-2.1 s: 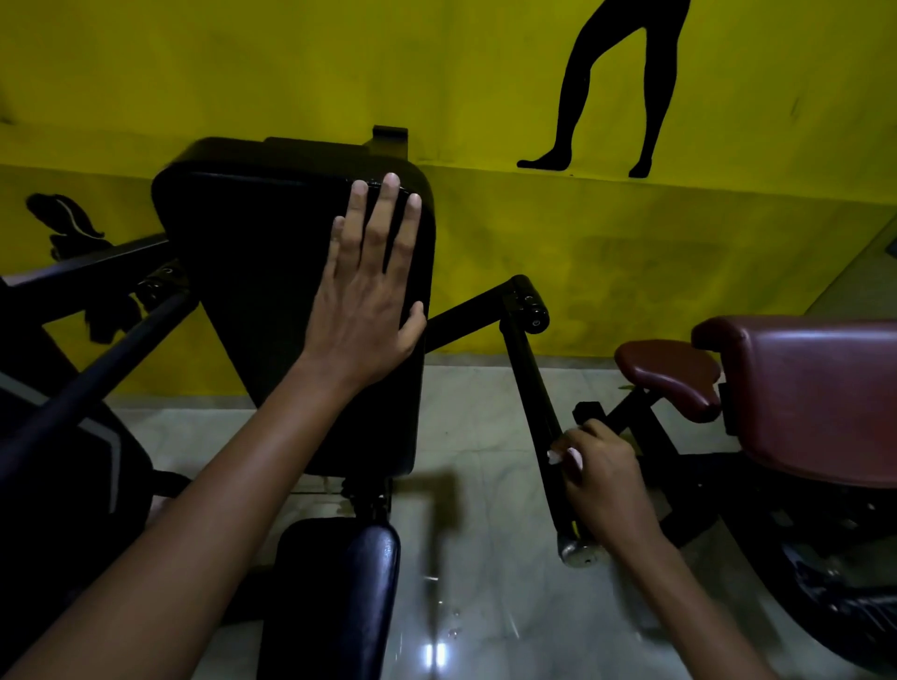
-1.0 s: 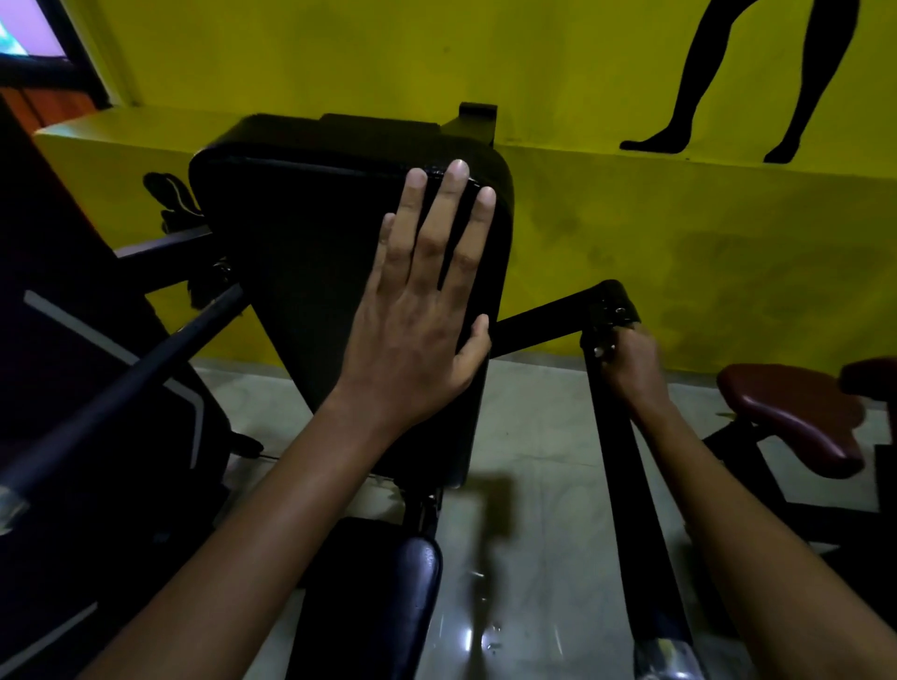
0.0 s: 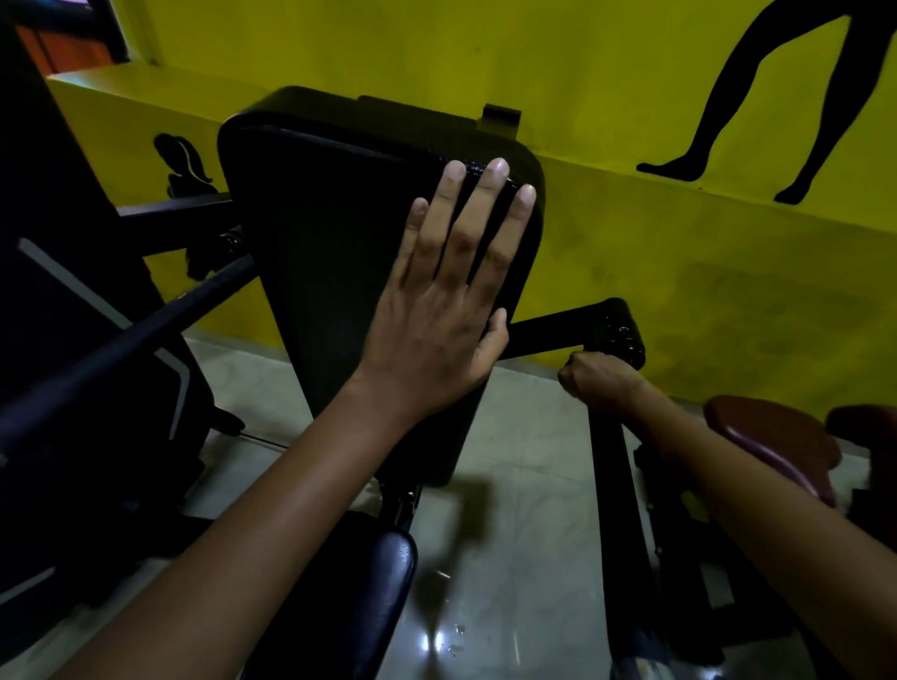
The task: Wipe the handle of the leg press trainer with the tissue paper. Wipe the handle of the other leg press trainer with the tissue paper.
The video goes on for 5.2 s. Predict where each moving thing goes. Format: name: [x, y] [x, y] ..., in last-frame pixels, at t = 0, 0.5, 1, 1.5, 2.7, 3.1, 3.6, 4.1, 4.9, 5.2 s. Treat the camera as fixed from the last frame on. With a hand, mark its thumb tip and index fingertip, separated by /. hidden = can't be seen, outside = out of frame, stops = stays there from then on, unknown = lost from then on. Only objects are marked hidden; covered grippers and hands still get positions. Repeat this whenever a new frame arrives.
white tissue paper: hidden hidden hidden hidden hidden hidden hidden [627, 337] [627, 443] [427, 515]
left hand: [495, 301]/[510, 190] [498, 301]/[512, 190] [492, 298]/[511, 188] [491, 298]/[509, 187] [495, 299]/[511, 188] [490, 297]/[508, 188] [494, 302]/[509, 190] [495, 356]/[488, 248] [353, 527]/[308, 367] [47, 644]/[54, 440]
right hand: [573, 379]/[574, 383] [593, 409]/[591, 424] [589, 443]/[582, 457] [607, 485]/[581, 502] [586, 553]/[585, 547] [576, 393]/[579, 395] [595, 352]/[592, 351] [631, 350]/[631, 337] [626, 438]/[605, 432] [417, 495]/[430, 538]

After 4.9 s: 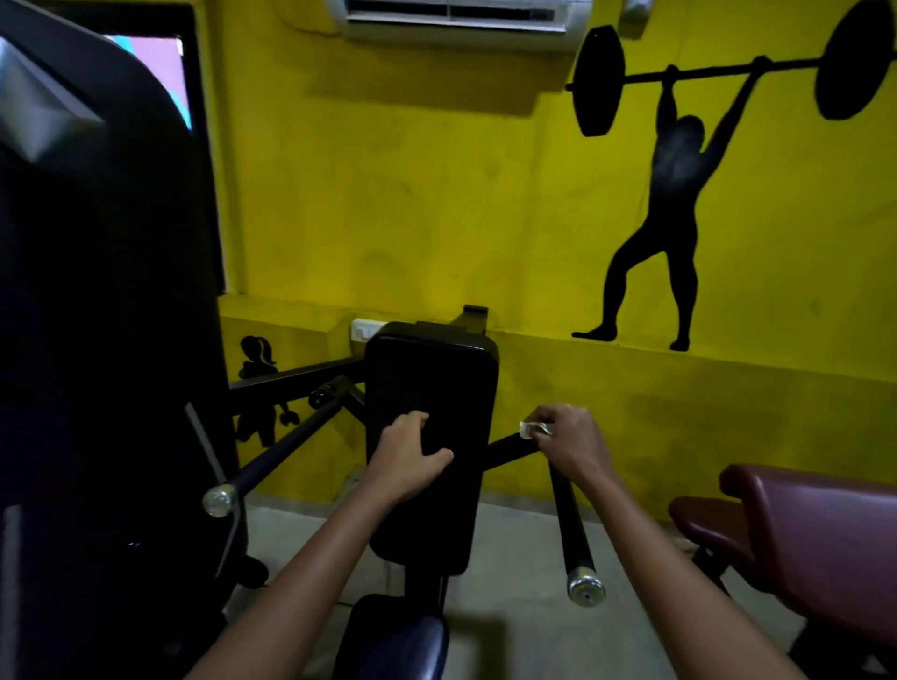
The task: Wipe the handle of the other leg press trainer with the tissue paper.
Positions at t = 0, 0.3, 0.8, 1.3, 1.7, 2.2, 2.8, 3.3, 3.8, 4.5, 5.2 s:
white tissue paper: [533, 429] [471, 436] [313, 436] [250, 428] [276, 390] [289, 355] [311, 336] [310, 332] [317, 331] [319, 322] [316, 329]
left hand: [449, 447]/[427, 409] [383, 463]/[367, 425] [251, 455]/[241, 423] [195, 436]/[195, 404] [238, 389]/[237, 372] [284, 346]/[283, 354] [303, 327]/[301, 327] [311, 322]/[304, 326] [304, 329]/[311, 327] [314, 314]/[313, 310] [314, 325]/[317, 318]
right hand: [532, 427]/[525, 427] [467, 435]/[473, 437] [305, 414]/[323, 421] [248, 405]/[258, 412] [275, 374]/[284, 376] [295, 344]/[297, 346] [317, 324]/[319, 329] [314, 322]/[321, 321] [333, 322]/[322, 318] [309, 324]/[321, 321] [322, 315]/[320, 318]

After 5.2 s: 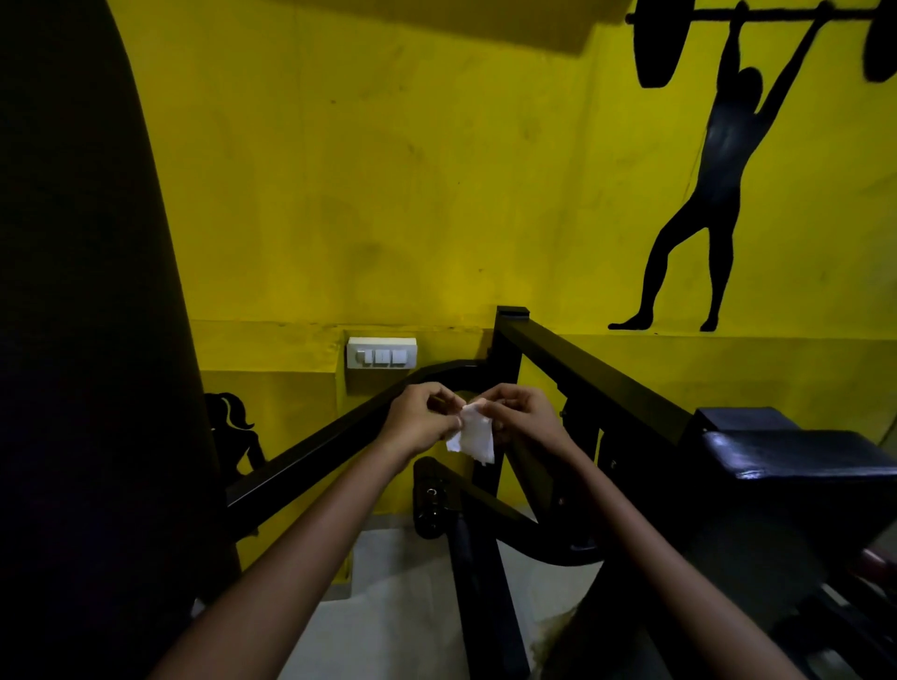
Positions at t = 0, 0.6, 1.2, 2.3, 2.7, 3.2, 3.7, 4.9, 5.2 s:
white tissue paper: [474, 433] [495, 408] [492, 395] [490, 405] [489, 423] [465, 407] [460, 399] [469, 426] [463, 486]
left hand: [457, 422]/[460, 408] [435, 425]/[452, 424] [475, 433]/[458, 394] [455, 398]/[440, 393] [483, 414]/[466, 388] [451, 391]/[437, 373] [423, 381]/[432, 355] [455, 453]/[447, 446] [437, 501]/[436, 472]
right hand: [478, 404]/[474, 410] [523, 366]/[520, 385] [508, 350]/[502, 364] [507, 358]/[504, 370] [484, 366]/[482, 377] [490, 408]/[487, 372] [481, 373]/[472, 369] [470, 434]/[481, 424] [472, 483]/[472, 486]

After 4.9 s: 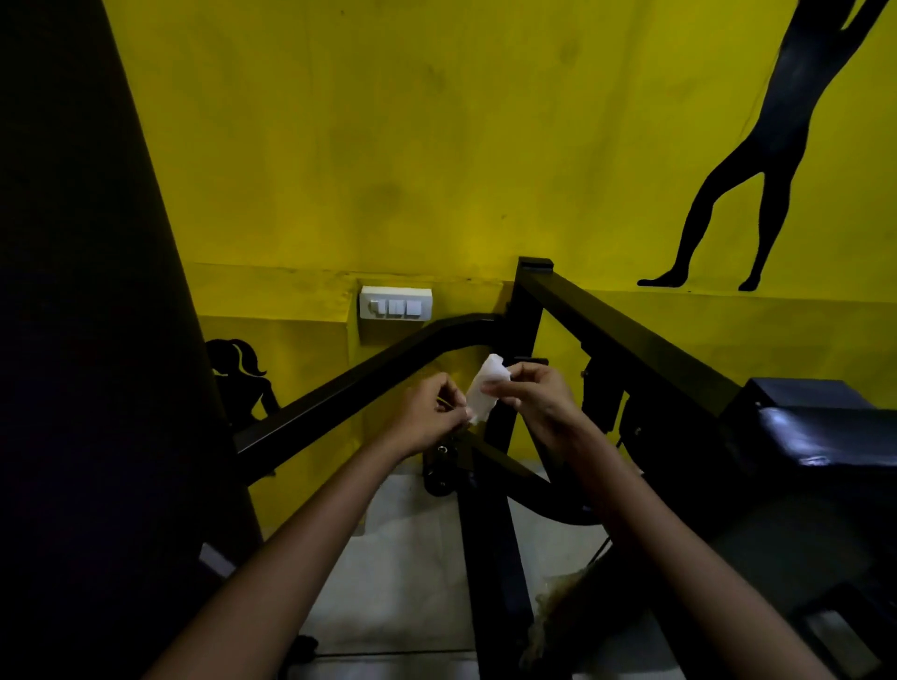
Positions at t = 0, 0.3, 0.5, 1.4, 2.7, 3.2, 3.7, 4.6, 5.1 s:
white tissue paper: [485, 386] [476, 446] [464, 475] [472, 522] [475, 592] [482, 647] [480, 660] outside outside
left hand: [468, 414]/[459, 406] [448, 460]/[447, 430] [445, 467]/[446, 436] [470, 489]/[477, 462] [484, 543]/[483, 500] [488, 559]/[485, 512] [494, 577]/[491, 528] [499, 607]/[494, 548] [501, 611]/[495, 553]
right hand: [485, 394]/[498, 384] [485, 443]/[485, 446] [475, 470]/[469, 473] [484, 515]/[477, 510] [486, 606]/[482, 595] [485, 643]/[479, 614] [502, 660]/[488, 674] outside outside

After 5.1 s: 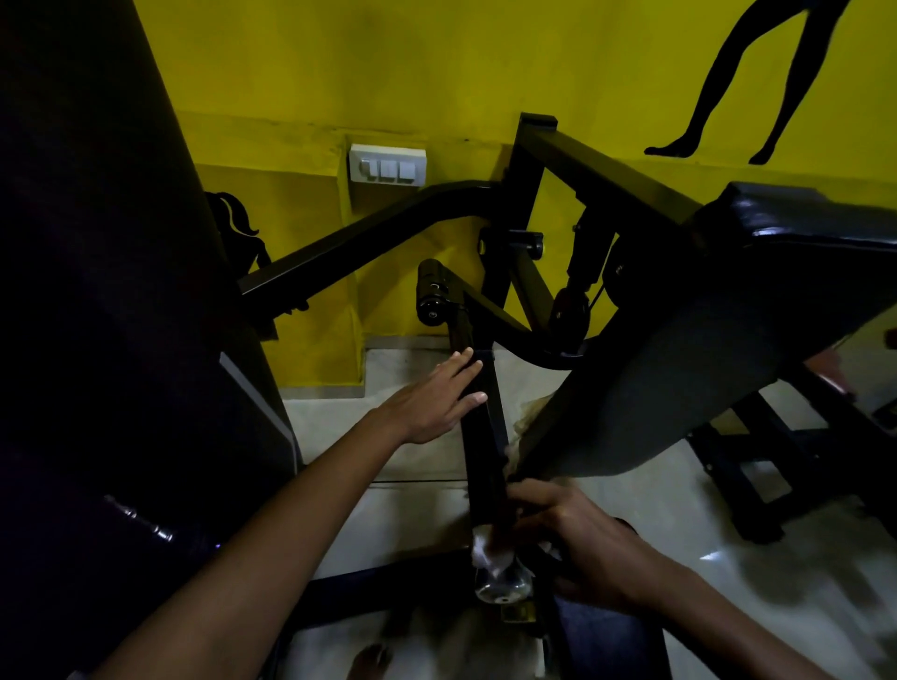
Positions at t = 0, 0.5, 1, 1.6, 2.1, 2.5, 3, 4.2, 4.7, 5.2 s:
white tissue paper: [489, 551] [471, 483] [458, 402] [452, 335] [480, 309] [464, 313] [473, 327] [493, 376] [488, 380] [483, 418]
left hand: [481, 394]/[479, 358] [479, 387]/[480, 351] [470, 356]/[470, 323] [444, 318]/[453, 296] [462, 327]/[458, 299] [461, 333]/[461, 303] [461, 336]/[459, 304] [460, 350]/[461, 319] [462, 354]/[461, 324] [466, 358]/[463, 328]
right hand: [515, 551]/[484, 530] [469, 492]/[468, 479] [458, 403]/[458, 397] [462, 343]/[458, 335] [481, 306]/[482, 308] [467, 313]/[469, 313] [475, 325]/[476, 325] [476, 365]/[485, 378] [478, 380]/[476, 372] [491, 426]/[485, 412]

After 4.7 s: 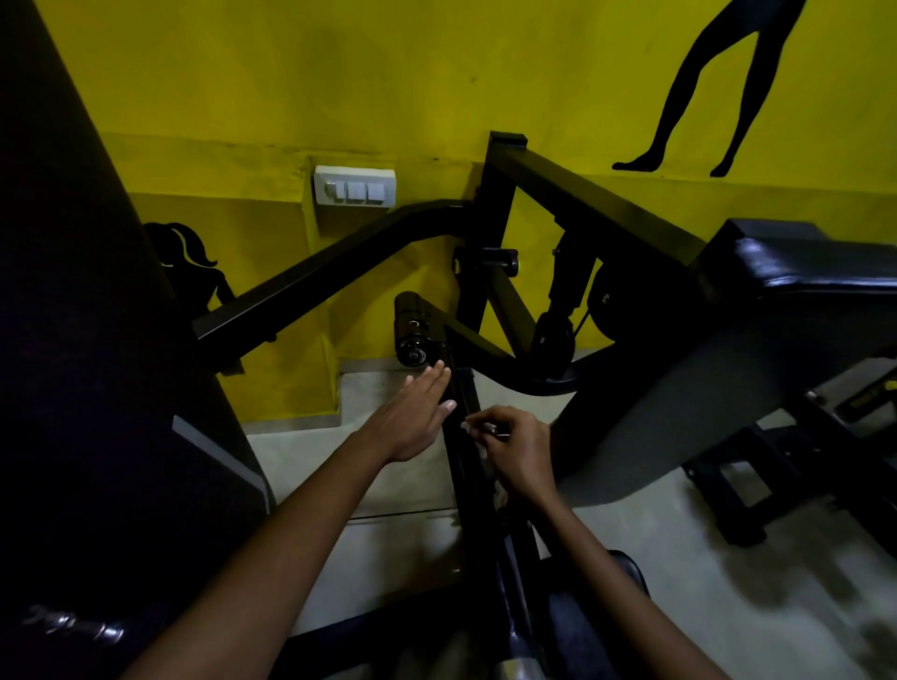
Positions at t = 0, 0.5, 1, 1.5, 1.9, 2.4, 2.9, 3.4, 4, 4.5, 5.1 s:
white tissue paper: [481, 432] [479, 480] [487, 499] [499, 515] [507, 550] [519, 620] [515, 619] [481, 446] [454, 360] [439, 370] [451, 375]
left hand: [450, 401]/[446, 366] [454, 405]/[448, 369] [456, 411]/[449, 375] [462, 423]/[452, 383] [464, 428]/[454, 389] [466, 432]/[454, 392] [464, 429]/[455, 390] [441, 403]/[442, 368] [428, 357]/[436, 335] [443, 345]/[453, 324] [443, 347]/[453, 327]
right hand: [470, 433]/[467, 423] [488, 487]/[481, 473] [492, 495]/[487, 488] [501, 514]/[491, 504] [508, 553]/[501, 542] [525, 611]/[511, 601] [514, 623]/[517, 611] [475, 439]/[479, 437] [452, 359]/[455, 354] [452, 392]/[436, 376] [451, 374]/[443, 370]

